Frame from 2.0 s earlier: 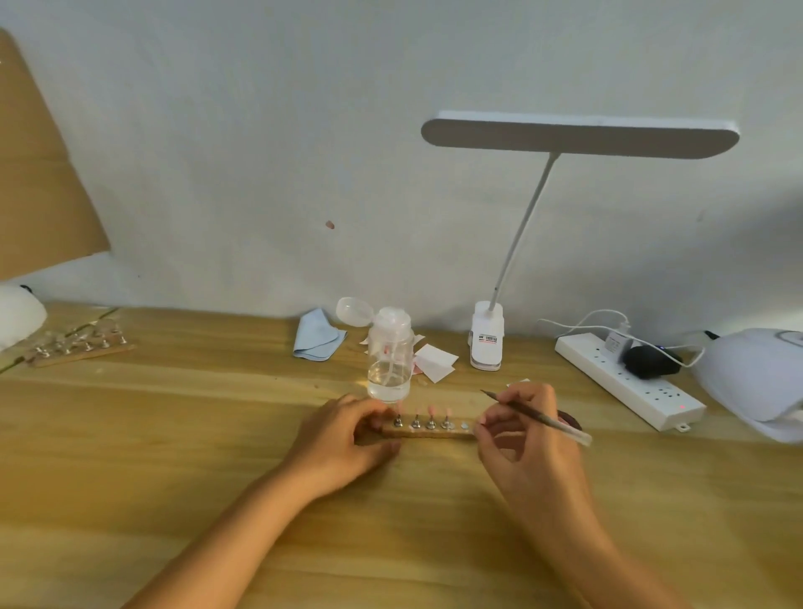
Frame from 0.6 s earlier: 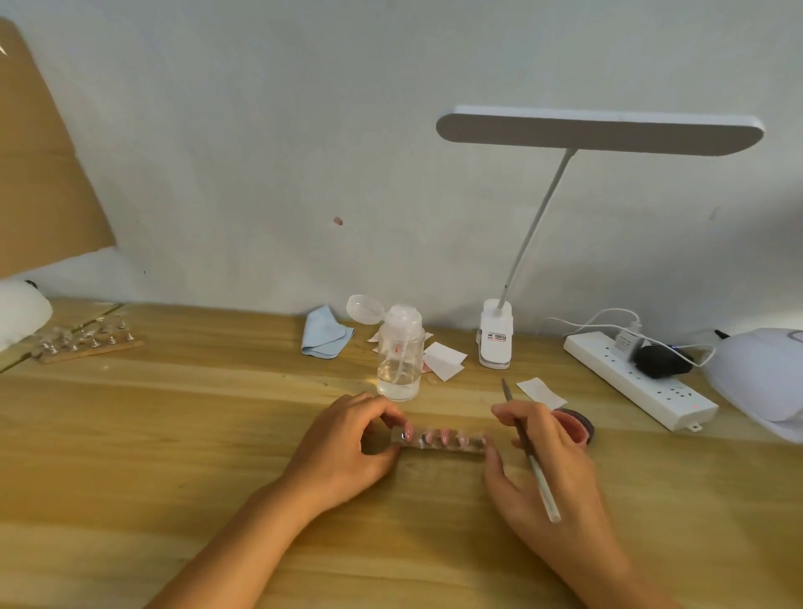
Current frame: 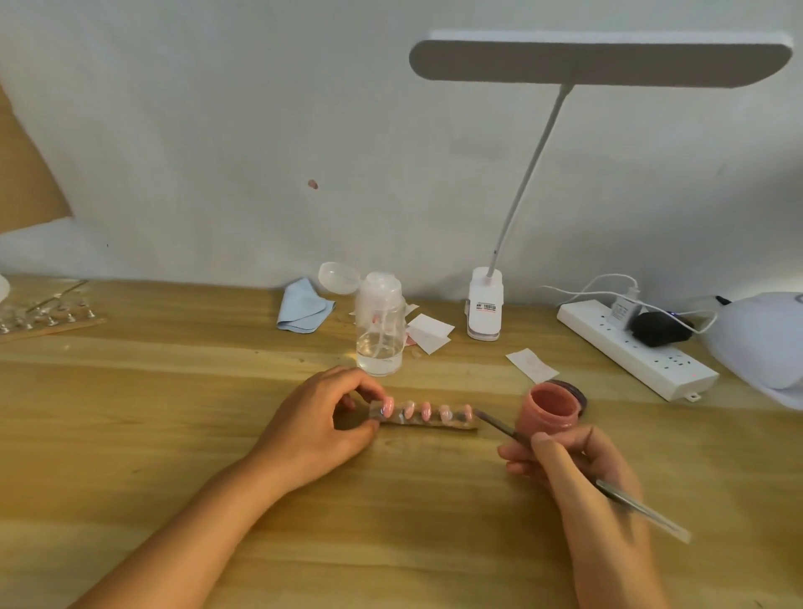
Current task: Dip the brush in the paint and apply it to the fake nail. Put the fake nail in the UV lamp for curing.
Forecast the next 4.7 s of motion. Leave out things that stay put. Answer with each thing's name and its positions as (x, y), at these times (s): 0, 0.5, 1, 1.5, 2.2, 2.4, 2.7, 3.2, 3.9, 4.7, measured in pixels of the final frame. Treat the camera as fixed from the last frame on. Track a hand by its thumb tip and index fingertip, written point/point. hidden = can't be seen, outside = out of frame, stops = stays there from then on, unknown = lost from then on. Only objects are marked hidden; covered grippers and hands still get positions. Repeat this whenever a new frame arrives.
thin nail art brush: (583, 476) (496, 443) (387, 325) (347, 340) (349, 351) (344, 349) (341, 353) (435, 332) (456, 338) (484, 336)
wooden holder with pink fake nails: (424, 416) (431, 412) (419, 413) (429, 414) (452, 431) (491, 432) outside outside outside outside
left hand: (377, 425)/(388, 407) (384, 426)/(391, 386) (387, 369)/(403, 394) (343, 376)/(342, 402) (359, 398)/(334, 412) (359, 394)/(341, 416) (357, 394)/(348, 423) (455, 371)/(443, 395) (473, 359)/(456, 388) (502, 362)/(476, 388)
right hand: (535, 439)/(546, 451) (484, 467)/(485, 402) (435, 390)/(422, 279) (469, 427)/(475, 413) (490, 478)/(502, 455) (544, 474)/(546, 450) outside outside outside outside

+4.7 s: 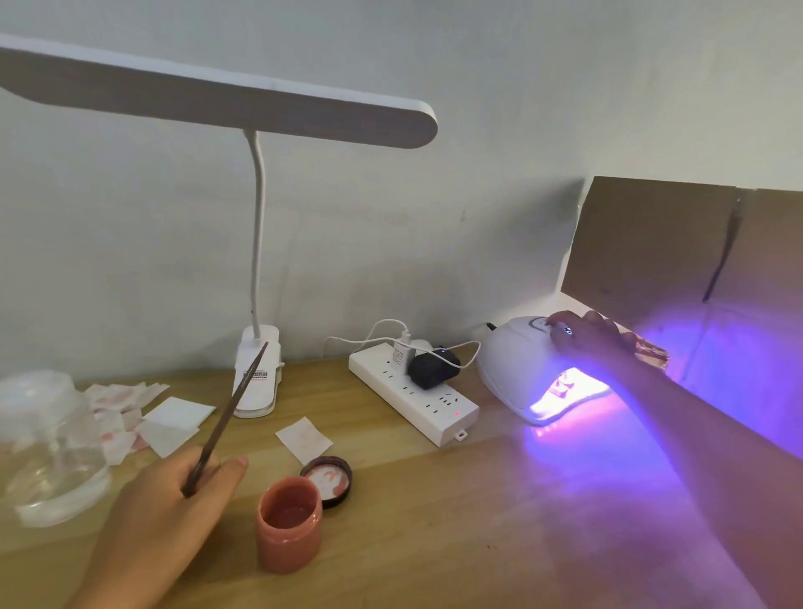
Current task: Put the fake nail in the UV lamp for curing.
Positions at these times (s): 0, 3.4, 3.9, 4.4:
thin nail art brush: (222, 424) (508, 447) (510, 444) (496, 433)
left hand: (249, 454)/(209, 501) (524, 482)/(501, 494) (528, 479)/(497, 485) (487, 460)/(481, 494)

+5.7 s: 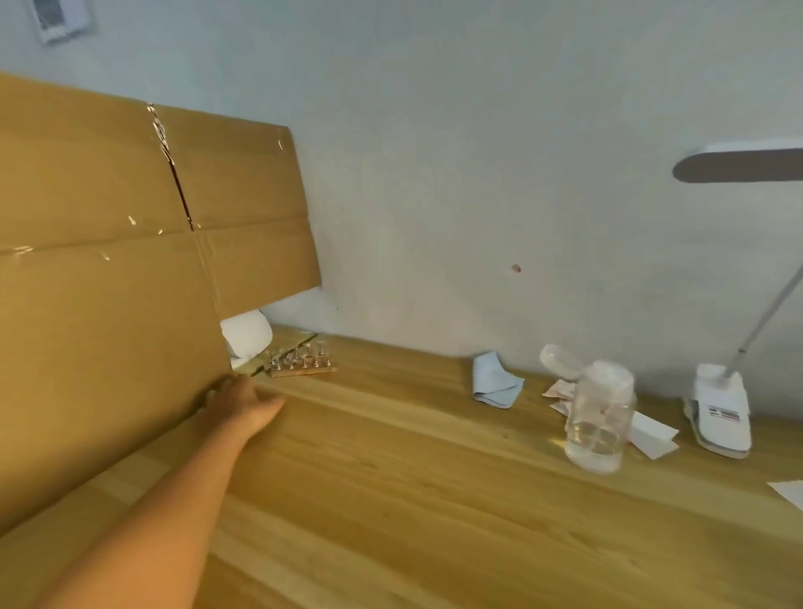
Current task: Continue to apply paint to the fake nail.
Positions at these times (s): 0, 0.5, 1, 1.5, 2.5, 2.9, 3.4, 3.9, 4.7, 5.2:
wooden holder with clear fake nails: (302, 367) (370, 408) (477, 474) (673, 596) outside outside outside outside outside outside
single fake nail on a metal stand: hidden hidden hidden hidden (730, 551) (723, 556) (664, 549) (669, 555) (662, 553) outside

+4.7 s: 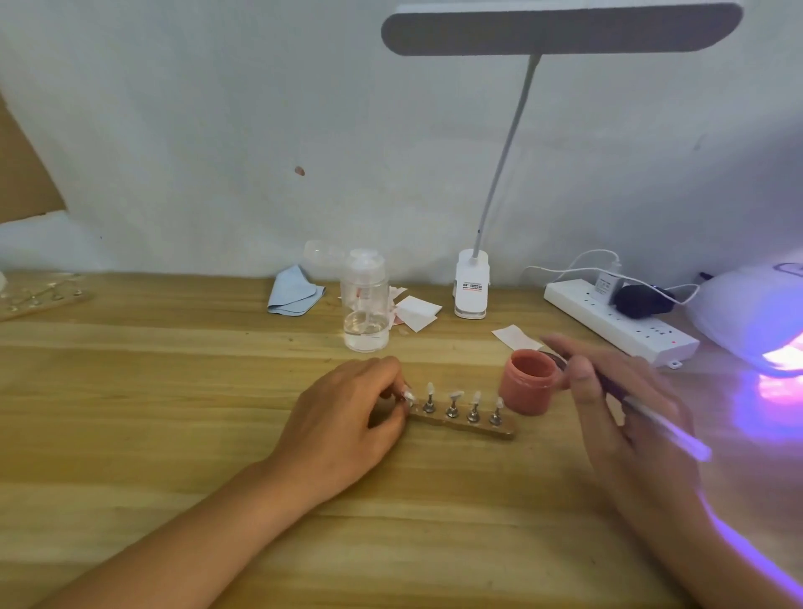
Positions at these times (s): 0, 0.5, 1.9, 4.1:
thin nail art brush: (625, 399) (608, 364) (601, 396) (549, 442)
wooden holder with clear fake nails: (457, 417) (454, 394) stops
single fake nail on a metal stand: (409, 399) (465, 440) (459, 418) (477, 423)
left hand: (406, 402)/(403, 400) (457, 447)/(472, 448) (460, 431)/(463, 429) (468, 430)/(481, 426)
right hand: (583, 362)/(552, 345) (559, 358)/(565, 364) (535, 380)/(534, 389) (491, 396)/(499, 389)

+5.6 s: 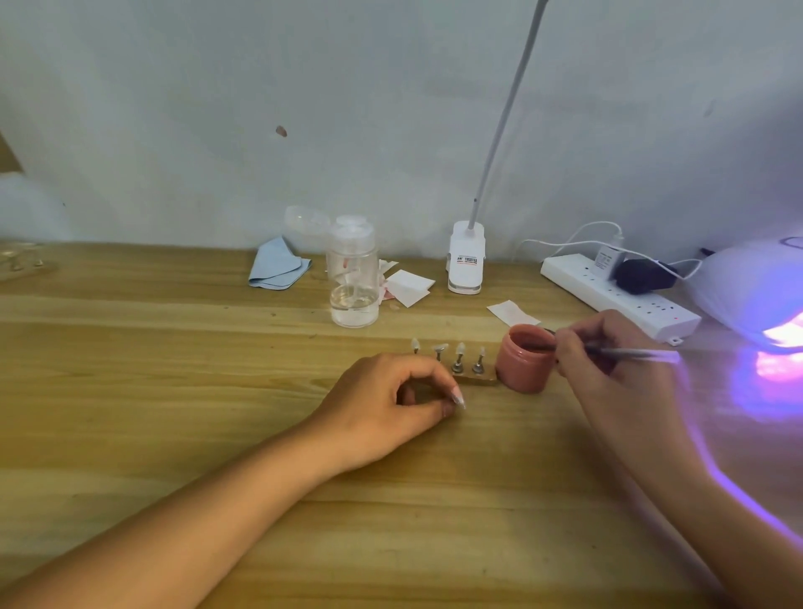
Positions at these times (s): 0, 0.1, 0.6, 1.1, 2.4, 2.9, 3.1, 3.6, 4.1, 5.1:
thin nail art brush: (605, 352) (602, 352) (616, 411) (582, 429) (623, 404) (642, 306) (634, 305) (634, 308) (574, 375) (620, 316)
left hand: (453, 407)/(462, 405) (454, 409)/(461, 405) (446, 407)/(456, 401) (446, 407)/(454, 399) (449, 408)/(455, 402) (457, 405)/(458, 400) (454, 403)/(466, 396) (457, 393)/(458, 389) (453, 399)/(454, 390) (458, 396)/(459, 394)
right hand: (562, 335)/(558, 335) (560, 336)/(559, 334) (525, 369)/(530, 384) (494, 401)/(512, 411) (535, 362)/(547, 373) (599, 310)/(588, 320) (585, 312)/(576, 320) (581, 320)/(583, 323) (513, 373)/(517, 386) (563, 318)/(570, 329)

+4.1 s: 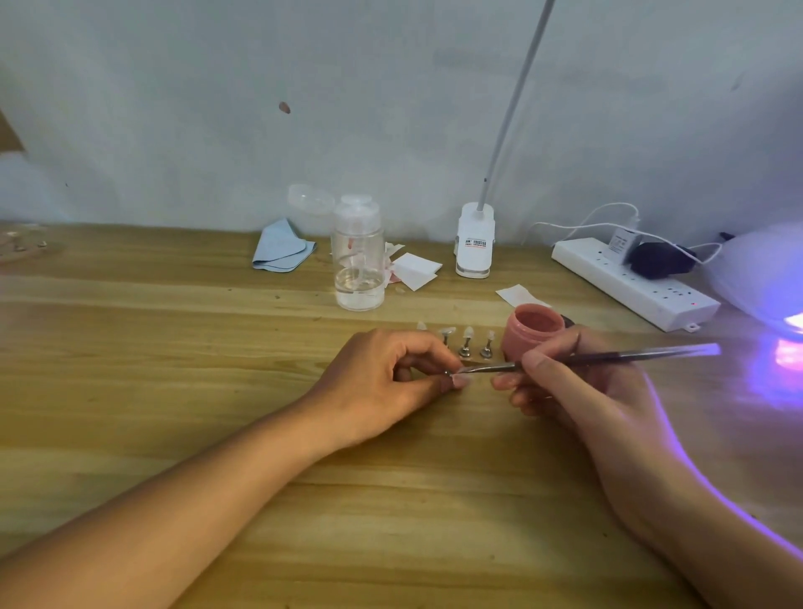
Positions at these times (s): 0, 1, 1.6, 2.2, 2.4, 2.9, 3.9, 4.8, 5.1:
thin nail art brush: (587, 359) (638, 299) (641, 342) (591, 356) (592, 354) (609, 350) (647, 325) (592, 365) (596, 367)
right hand: (523, 357)/(527, 370) (576, 301)/(584, 312) (571, 330)/(565, 341) (527, 353)/(524, 365) (531, 350)/(528, 362) (547, 344)/(549, 353) (595, 308)/(590, 316) (529, 356)/(532, 370) (529, 360)/(532, 372)

